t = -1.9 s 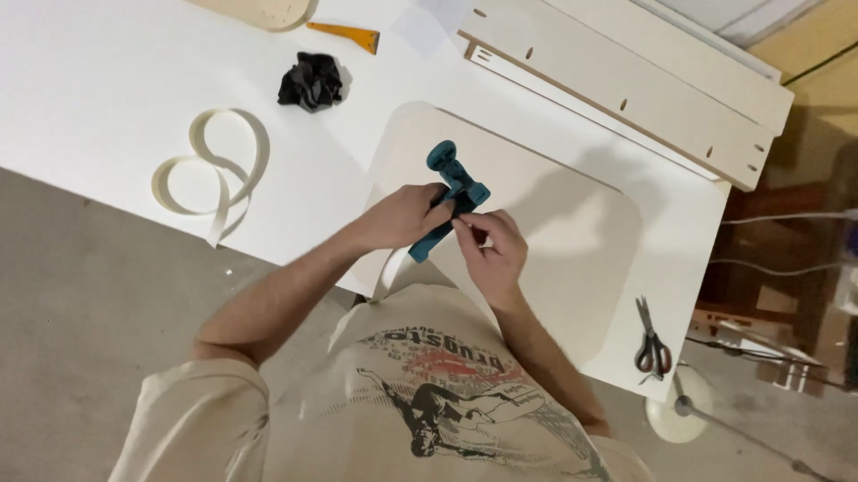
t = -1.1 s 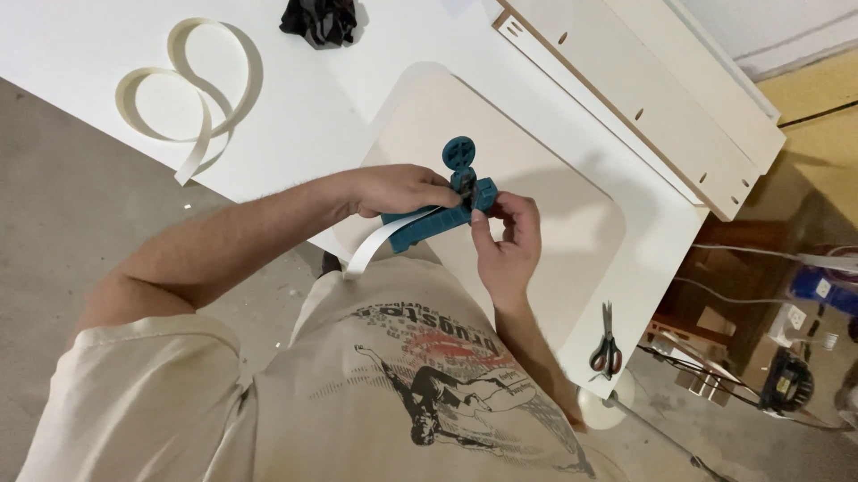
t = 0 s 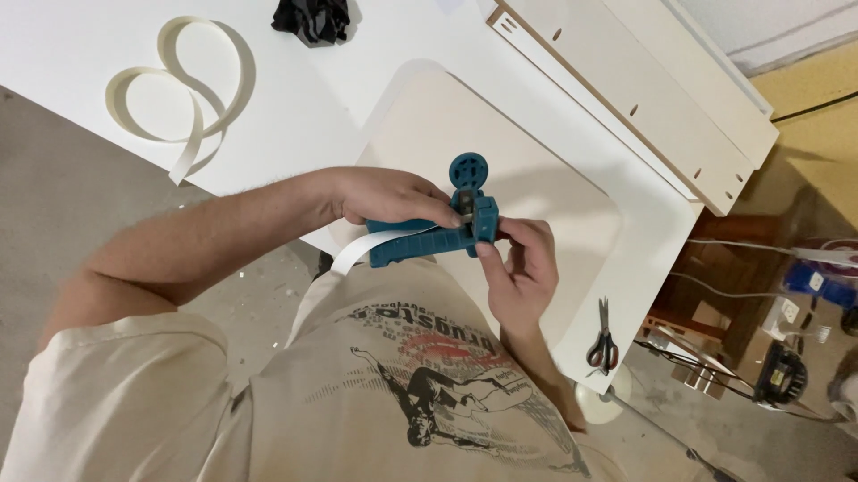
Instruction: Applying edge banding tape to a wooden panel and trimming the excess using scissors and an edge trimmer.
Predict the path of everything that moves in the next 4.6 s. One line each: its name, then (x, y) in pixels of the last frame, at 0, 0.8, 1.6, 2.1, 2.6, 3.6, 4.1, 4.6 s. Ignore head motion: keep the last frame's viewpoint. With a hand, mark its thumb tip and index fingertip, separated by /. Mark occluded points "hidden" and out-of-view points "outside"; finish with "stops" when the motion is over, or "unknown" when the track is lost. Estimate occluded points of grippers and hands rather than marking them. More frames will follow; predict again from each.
teal edge trimmer: (449, 225) (485, 255) (478, 268) (478, 268) (478, 262) (456, 220) (448, 188) (464, 167)
short white edge banding strip: (369, 242) hidden hidden hidden hidden (339, 230) (352, 218) (380, 235)
left hand: (481, 235)/(457, 239) (453, 266)/(428, 258) (439, 278)/(413, 263) (439, 277)/(412, 263) (442, 272)/(416, 260) (437, 225)/(412, 223) (440, 199)/(424, 192) (468, 190)/(441, 173)
right hand: (484, 240)/(504, 221) (454, 295)/(520, 200) (421, 304)/(480, 247) (423, 300)/(479, 250) (426, 293)/(498, 220) (463, 237)/(466, 215) (464, 217)/(462, 211) (407, 217)/(406, 221)

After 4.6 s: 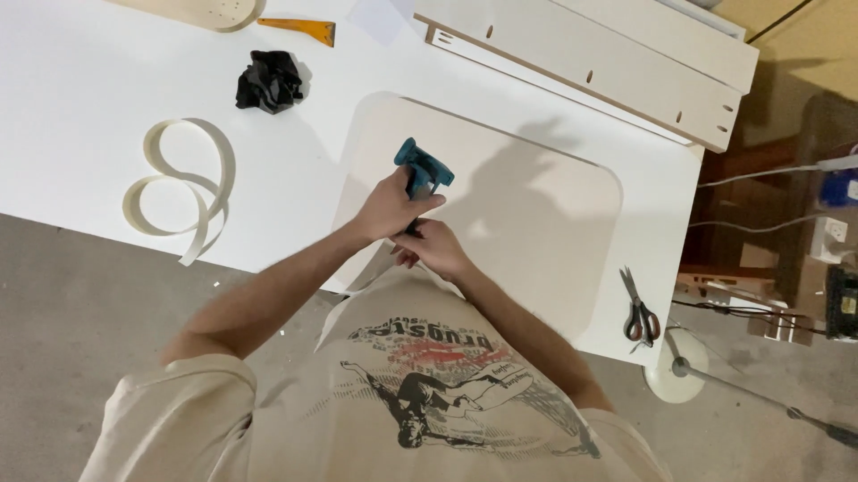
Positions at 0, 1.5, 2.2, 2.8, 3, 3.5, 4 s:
teal edge trimmer: (421, 177) (290, 164) stops
short white edge banding strip: (375, 261) (417, 220) (421, 220) (381, 229) (343, 263) (312, 287) (275, 192)
left hand: (442, 197)/(417, 189) (424, 219)/(429, 221) (419, 223)/(424, 224) (375, 234)/(381, 234) (343, 267)/(346, 266) (312, 293)/(315, 290) (287, 201)/(268, 193)
right hand: (395, 238)/(397, 242) (433, 234)/(435, 226) (436, 253)/(448, 212) (452, 235)/(455, 229) (457, 214)/(460, 205) (448, 203)/(452, 197) (450, 209)/(454, 206)

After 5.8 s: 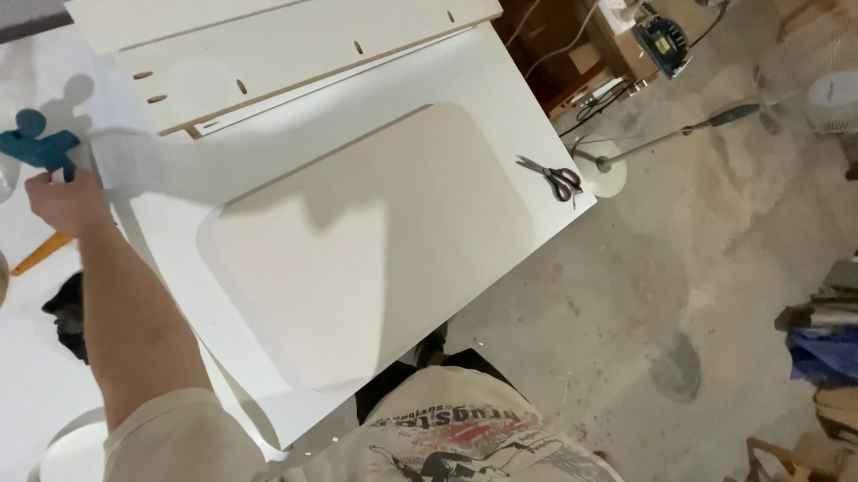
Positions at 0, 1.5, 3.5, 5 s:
teal edge trimmer: (37, 147) (52, 175) stops
long coiled edge banding strip: outside outside (83, 379) (31, 448)
left hand: (67, 167)/(53, 174) (476, 379)/(440, 362) outside outside
right hand: (584, 465)/(599, 475) (493, 351)/(486, 342) (463, 254)/(463, 249) (424, 350)/(429, 373)

